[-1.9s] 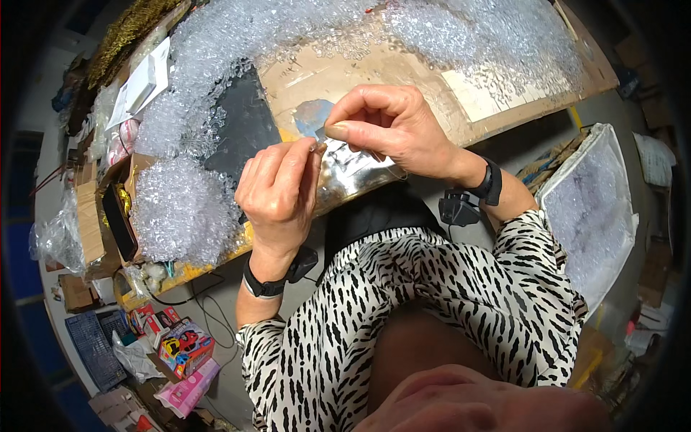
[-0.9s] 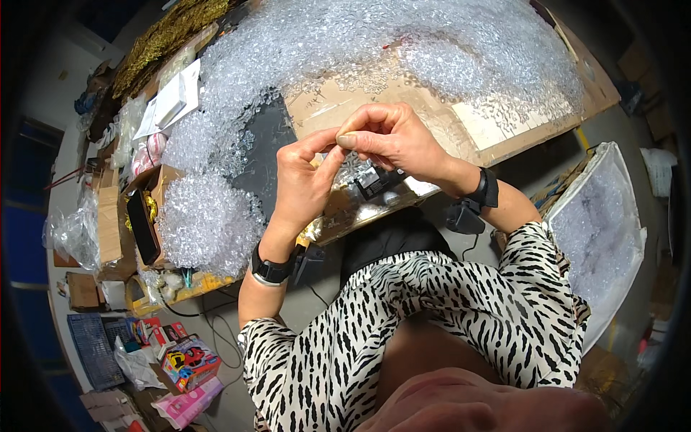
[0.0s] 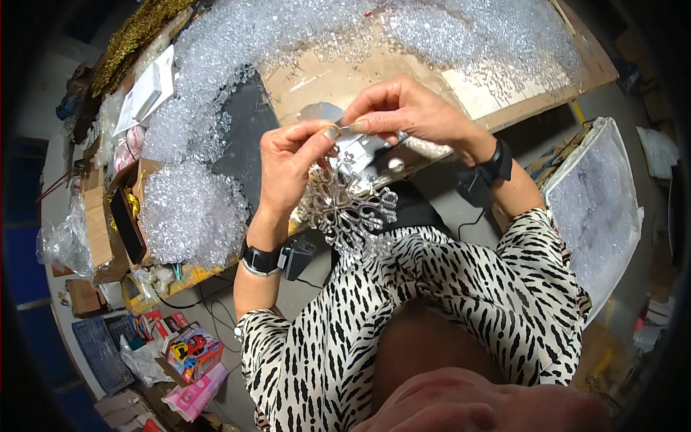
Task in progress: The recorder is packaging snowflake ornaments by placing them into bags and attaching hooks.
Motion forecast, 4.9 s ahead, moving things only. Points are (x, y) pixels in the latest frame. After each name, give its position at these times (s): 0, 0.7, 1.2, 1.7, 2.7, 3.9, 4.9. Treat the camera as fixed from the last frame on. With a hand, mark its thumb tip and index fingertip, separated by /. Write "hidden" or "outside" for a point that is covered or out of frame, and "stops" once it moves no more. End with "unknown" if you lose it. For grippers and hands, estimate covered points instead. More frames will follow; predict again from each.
clear plastic snowflake ornament: (345, 207) (363, 212) (364, 215) (362, 214) (165, 213) hidden hidden
clear plastic snowflake ornament: hidden hidden hidden hidden hidden (422, 38) (304, 145)
left hand: (329, 132)/(339, 130) (352, 148)/(358, 145) (346, 143)/(351, 137) (343, 149)/(344, 141) (122, 213)/(109, 201) (358, 184)/(353, 154) (279, 153)/(290, 140)
right hand: (356, 125)/(347, 127) (368, 94)/(360, 121) (382, 125)/(371, 159) (355, 136)/(334, 134) (388, 92)/(380, 103) (423, 60)/(426, 33) (386, 106)/(384, 92)

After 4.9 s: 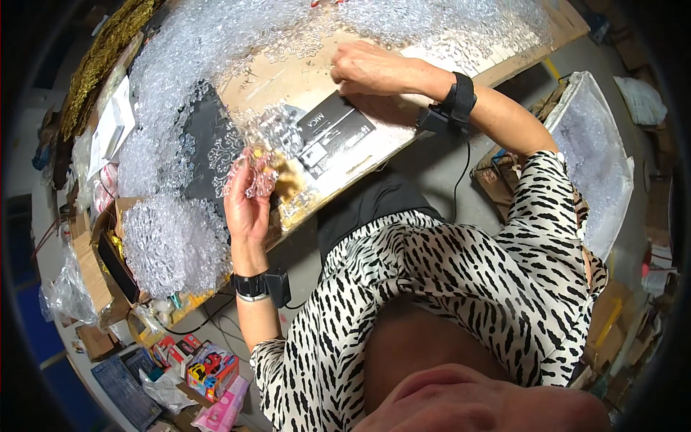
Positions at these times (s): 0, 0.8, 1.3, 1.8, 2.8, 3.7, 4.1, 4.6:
clear plastic snowflake ornament: (262, 154) (278, 157) stops
thin hanging string: hidden (342, 62) (355, 72) (348, 84) (334, 121) (334, 156) (341, 175) (315, 170)
left hand: (241, 166)/(250, 150) (224, 347)/(210, 324) outside outside outside (277, 261)/(265, 244) (339, 189)/(338, 171) (309, 173)/(318, 169)
right hand: (343, 95)/(339, 80) (343, 61)/(353, 67) (360, 73)/(364, 78) (355, 84)/(355, 85) (349, 119)/(344, 112) (343, 165)/(328, 149) (347, 182)/(318, 153) (324, 171)/(311, 168)

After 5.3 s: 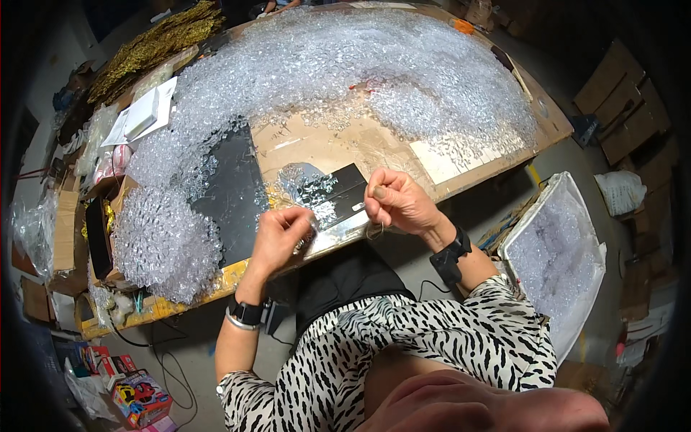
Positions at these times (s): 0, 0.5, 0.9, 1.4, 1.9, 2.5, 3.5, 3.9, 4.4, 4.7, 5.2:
clear plastic snowflake ornament: (296, 202) (297, 202) (297, 203) (286, 204) (285, 212) (288, 223) (307, 180) (310, 173) (279, 209) (280, 213) (294, 218)
thin hanging string: (343, 194) (341, 215) (339, 216) (340, 213) (339, 209) (334, 222) (358, 171) (356, 170) hidden hidden hidden
left hand: (311, 218)/(308, 210) (312, 219)/(289, 172) (301, 207)/(276, 162) (287, 209)/(253, 163) (252, 192)/(238, 174) (241, 218)/(236, 200) (246, 214)/(240, 188) (249, 206)/(234, 184) (285, 201)/(255, 178) (263, 210)/(256, 196) (288, 227)/(278, 207)
right hand: (371, 191)/(370, 198) (347, 213)/(348, 219) (346, 217)/(345, 221) (346, 211)/(346, 216) (344, 208)/(343, 212) (342, 223)/(341, 226) (365, 172)/(357, 173) (362, 176)/(357, 173) (318, 266)/(312, 257) (319, 248)/(316, 245) (289, 232)/(287, 231)

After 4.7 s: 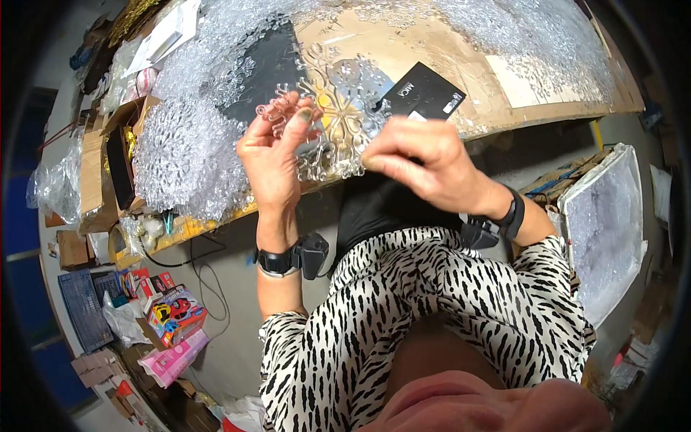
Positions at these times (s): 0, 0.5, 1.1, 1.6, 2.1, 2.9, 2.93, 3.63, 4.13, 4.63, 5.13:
clear plastic snowflake ornament: (327, 113) (345, 120) (344, 120) (348, 121) (350, 125) (350, 127) (350, 127) (349, 132) (363, 135) (370, 134) (377, 131)
thin hanging string: hidden hidden hidden hidden hidden hidden hidden hidden (356, 142) (362, 126) (365, 96)
left hand: (305, 111)/(297, 95) (337, 133)/(324, 108) (337, 138)/(324, 113) (342, 138)/(331, 114) (341, 145)/(340, 115) (351, 142)/(345, 116) (350, 142)/(345, 116) (350, 144)/(347, 123) (370, 140)/(365, 124) (370, 138)/(367, 119) (358, 128)/(366, 110)
right hand: (374, 162)/(371, 158) (337, 139)/(334, 137) (337, 142)/(339, 148) (345, 149)/(357, 152) (352, 145)/(374, 151) (353, 137)/(365, 131) (353, 137)/(364, 130) (350, 140)/(354, 132) (360, 121)/(380, 134) (370, 112)/(392, 115) (370, 85)/(388, 83)

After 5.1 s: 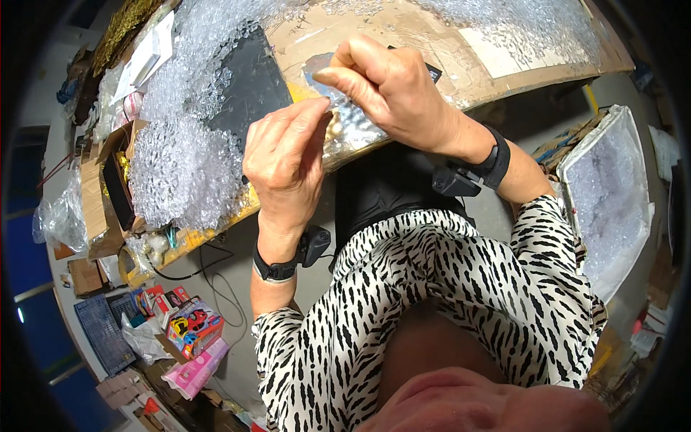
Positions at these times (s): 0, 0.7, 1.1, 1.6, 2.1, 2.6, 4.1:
clear plastic snowflake ornament: (340, 121) (356, 197) (367, 200) (377, 196) (380, 199) (384, 195) (381, 206)
thin hanging string: (323, 90) (341, 128) (348, 143) (377, 143) (381, 140) (376, 138) (383, 156)
left hand: (324, 121)/(326, 103) (343, 152)/(349, 142) (348, 150)/(357, 147) (365, 147)/(370, 151) (364, 140)/(368, 146) (366, 142)/(370, 146) (381, 162)/(389, 160)
right hand: (324, 78)/(343, 72) (332, 121)/(346, 114) (347, 141)/(362, 133) (389, 134)/(395, 136) (395, 132)/(403, 142) (398, 125)/(373, 127) (393, 165)/(389, 165)

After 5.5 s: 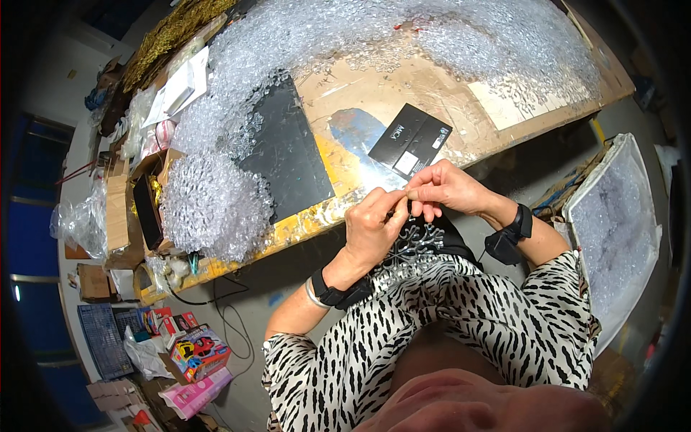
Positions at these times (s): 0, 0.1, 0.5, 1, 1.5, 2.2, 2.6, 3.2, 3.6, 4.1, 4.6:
clear plastic snowflake ornament: (402, 246) (401, 246) (400, 245) (398, 241) (186, 195) (215, 201) (215, 201) hidden hidden hidden hidden
left hand: (401, 200)/(402, 195) (400, 199)/(401, 192) (405, 207)/(402, 201) (390, 218)/(388, 212) (141, 185)/(143, 177) (195, 220)/(180, 207) (204, 224)/(180, 212) (343, 204)/(334, 196) (315, 189)/(315, 188) (306, 193)/(308, 191) (301, 178)/(303, 180)
right hand: (412, 194)/(409, 203) (411, 192)/(406, 199) (418, 165)/(415, 169) (419, 149)/(415, 151) (430, 147)/(425, 152) (421, 153)/(418, 159) (446, 119)/(442, 120) (469, 63)/(473, 48) (464, 79)/(473, 49) (467, 78)/(468, 47) (445, 48)/(445, 40)

